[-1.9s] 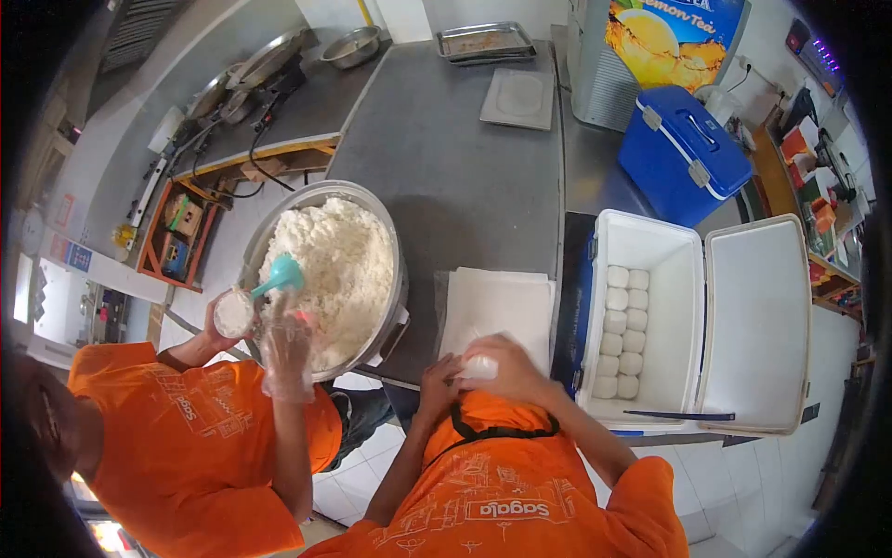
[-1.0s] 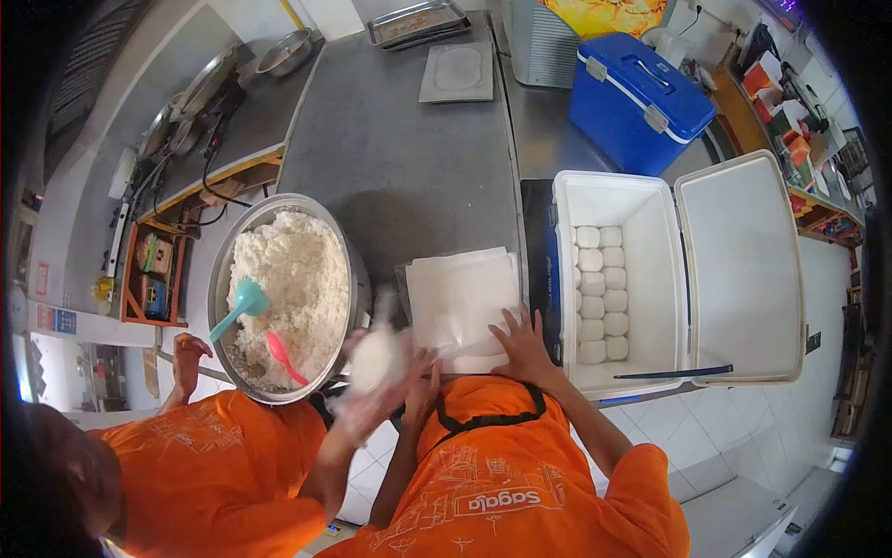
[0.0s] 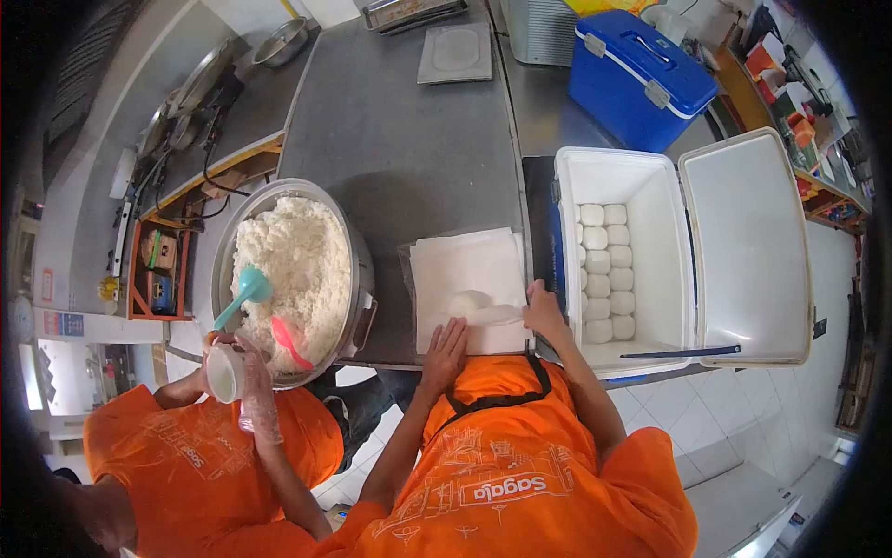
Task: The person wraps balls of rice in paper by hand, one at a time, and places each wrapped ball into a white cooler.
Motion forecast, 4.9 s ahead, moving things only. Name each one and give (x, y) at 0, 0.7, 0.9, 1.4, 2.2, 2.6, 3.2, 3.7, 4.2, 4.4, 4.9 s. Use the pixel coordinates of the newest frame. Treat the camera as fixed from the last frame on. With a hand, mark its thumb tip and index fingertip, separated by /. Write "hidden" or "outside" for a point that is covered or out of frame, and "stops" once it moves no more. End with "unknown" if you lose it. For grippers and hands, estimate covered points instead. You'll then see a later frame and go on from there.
white rice ball: (470, 306) (470, 306) (470, 306) (472, 304) (464, 310) (461, 305) (453, 301) (479, 278) (551, 288) (617, 278) (572, 326)
white wrapping paper sheet: (468, 290) (468, 287) (470, 290) (468, 305) (464, 309) (461, 305) (453, 301) hidden hidden hidden hidden
left hand: (461, 344)/(463, 328) (466, 339)/(468, 315) (463, 301)/(463, 276) (466, 329)/(466, 323) (447, 327)/(447, 317) (443, 309)/(443, 291) (448, 311)/(446, 289) (453, 296)/(448, 283) (505, 296)/(503, 283) (480, 318)/(459, 292) (475, 335)/(469, 307)
right hand: (525, 300)/(535, 284) (506, 259)/(510, 238) (513, 269)/(509, 263) (498, 295)/(496, 298) (490, 320)/(486, 312) (482, 294)/(479, 290) (472, 286)/(471, 280) (464, 292)/(480, 262) (536, 297)/(547, 271) (618, 269)/(617, 262) (581, 303)/(577, 317)

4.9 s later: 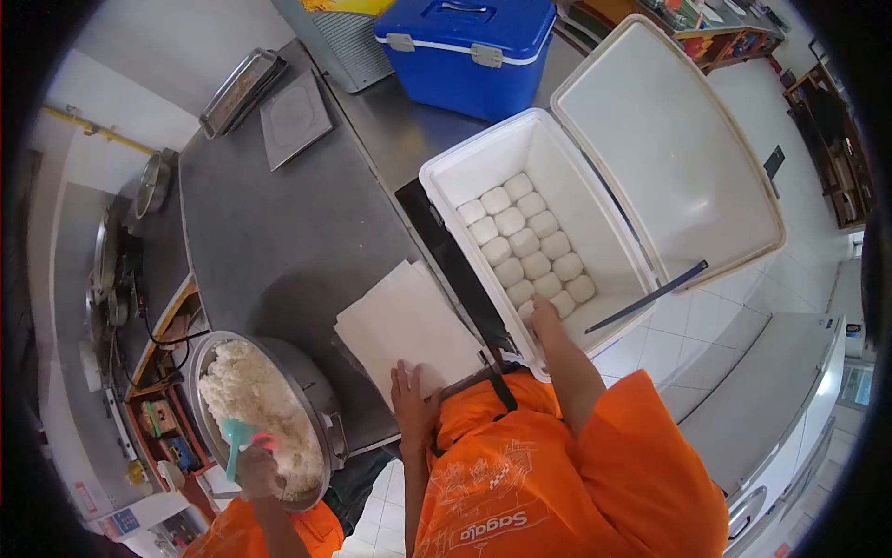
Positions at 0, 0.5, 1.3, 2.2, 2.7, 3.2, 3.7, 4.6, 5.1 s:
white rice ball: (532, 311) (537, 311) (543, 331) (543, 331) (543, 331) (543, 331) (543, 331) hidden hidden
left hand: (435, 385)/(416, 364) (432, 396)/(418, 380) (411, 403)/(409, 399) (414, 402)/(412, 401) (417, 402)/(416, 398) (417, 399)/(416, 399) (417, 409)/(410, 402) stops
right hand: (528, 289)/(532, 301) (538, 308)/(539, 302) (445, 376)/(452, 368) (438, 375)/(447, 368) (439, 379)/(445, 367) (445, 373)/(446, 372) (455, 371)/(451, 371) (452, 361)/(448, 360) (452, 362)/(446, 360)

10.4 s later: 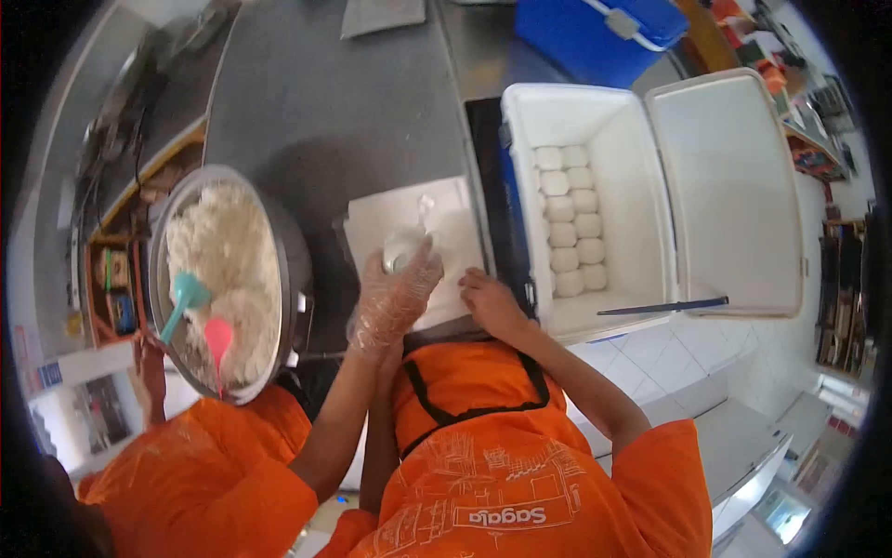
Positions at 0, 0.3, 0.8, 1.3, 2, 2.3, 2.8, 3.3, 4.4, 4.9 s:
white rice ball: (406, 252) (406, 252) (406, 252) (406, 252) (412, 272) (400, 266) (410, 281) (410, 282) (424, 253) (503, 195)
white wrapping paper sheet: (415, 251) (411, 247) (412, 249) (404, 259) (413, 272) (402, 265) (412, 280) (411, 281) hidden hidden
left hand: (424, 281)/(430, 249) (379, 287)/(374, 279) (423, 304)/(411, 279) (428, 305)/(416, 280) (412, 299)/(393, 273) (368, 256)/(362, 245) (396, 302)/(382, 278) (393, 276)/(390, 264) (393, 257)/(399, 246) (476, 222)/(456, 197)
right hand: (471, 299)/(467, 296) (448, 250)/(451, 250) (468, 239)/(463, 209) (398, 223)/(384, 212) (439, 295)/(433, 268) (428, 244)/(427, 231) (442, 284)/(430, 259) (429, 259)/(422, 252) (420, 269)/(436, 221) (512, 205)/(501, 190)

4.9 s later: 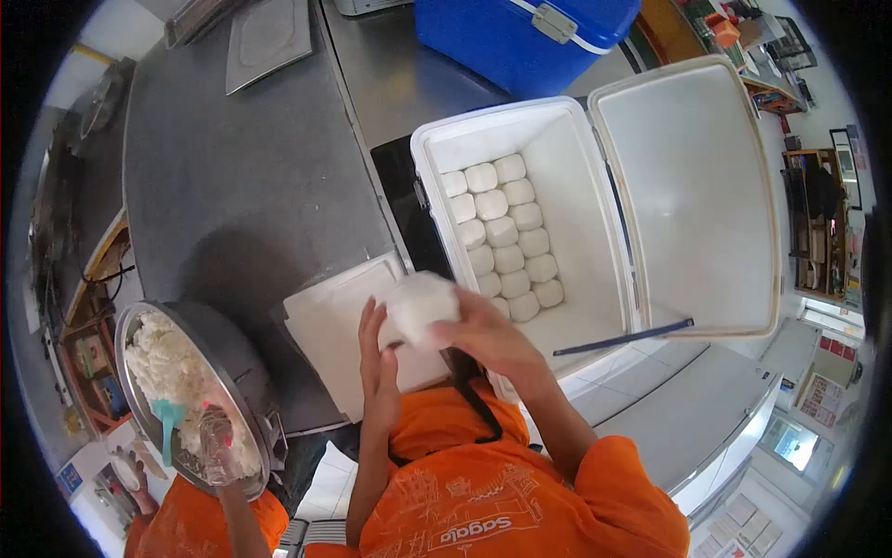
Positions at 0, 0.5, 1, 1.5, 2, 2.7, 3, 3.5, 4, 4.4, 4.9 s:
white rice ball: (422, 308) (515, 165) stops
left hand: (401, 339)/(375, 308) (370, 410)/(366, 395) (369, 410)/(369, 402) (371, 412)/(367, 401) (362, 408)/(358, 402) (368, 407)/(363, 402) (369, 402)/(364, 399) (370, 406)/(365, 402) (367, 407)/(364, 403) (372, 379)/(379, 359) (352, 396)/(333, 389)
right hand: (433, 325)/(422, 288) (520, 164)/(518, 169) (536, 176)/(529, 186) (409, 395)/(396, 381) (406, 390)/(405, 384) (408, 384)/(409, 381) (403, 377)/(403, 371) (412, 381)/(406, 378) (413, 382)/(413, 380) (412, 381)/(411, 378) (419, 321)/(430, 320)

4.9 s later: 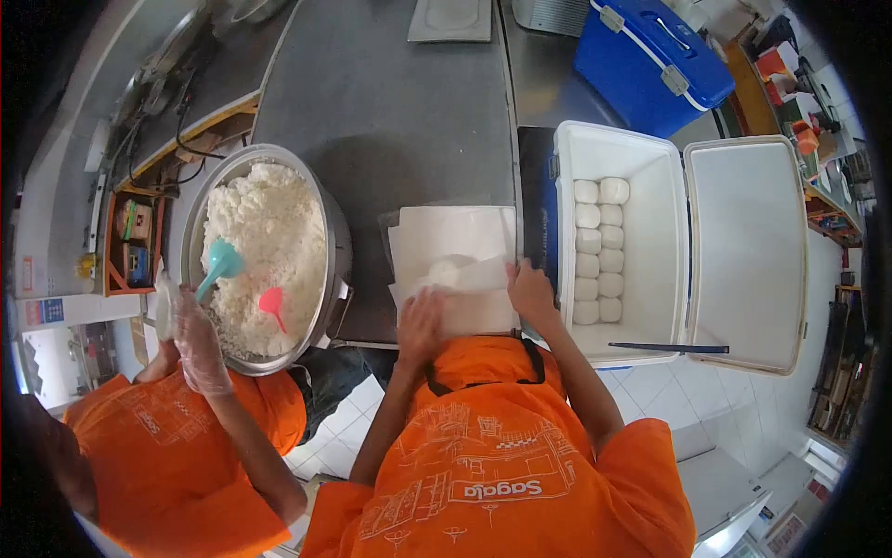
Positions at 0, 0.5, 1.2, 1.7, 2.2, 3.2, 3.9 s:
white wrapping paper sheet: (454, 265) (453, 263) (453, 258) (454, 277) (448, 271) (449, 287) hidden
left hand: (428, 310)/(418, 293) (461, 308)/(449, 277) (453, 300)/(448, 279) (450, 301)/(440, 277) (427, 273)/(427, 263) (445, 291)/(440, 278) (416, 271)/(419, 253)
right hand: (514, 268)/(522, 272) (475, 222)/(471, 202) (460, 284)/(454, 276) (473, 304)/(469, 281) (468, 262)/(470, 258) (472, 272)/(463, 269) (437, 284)/(432, 259)

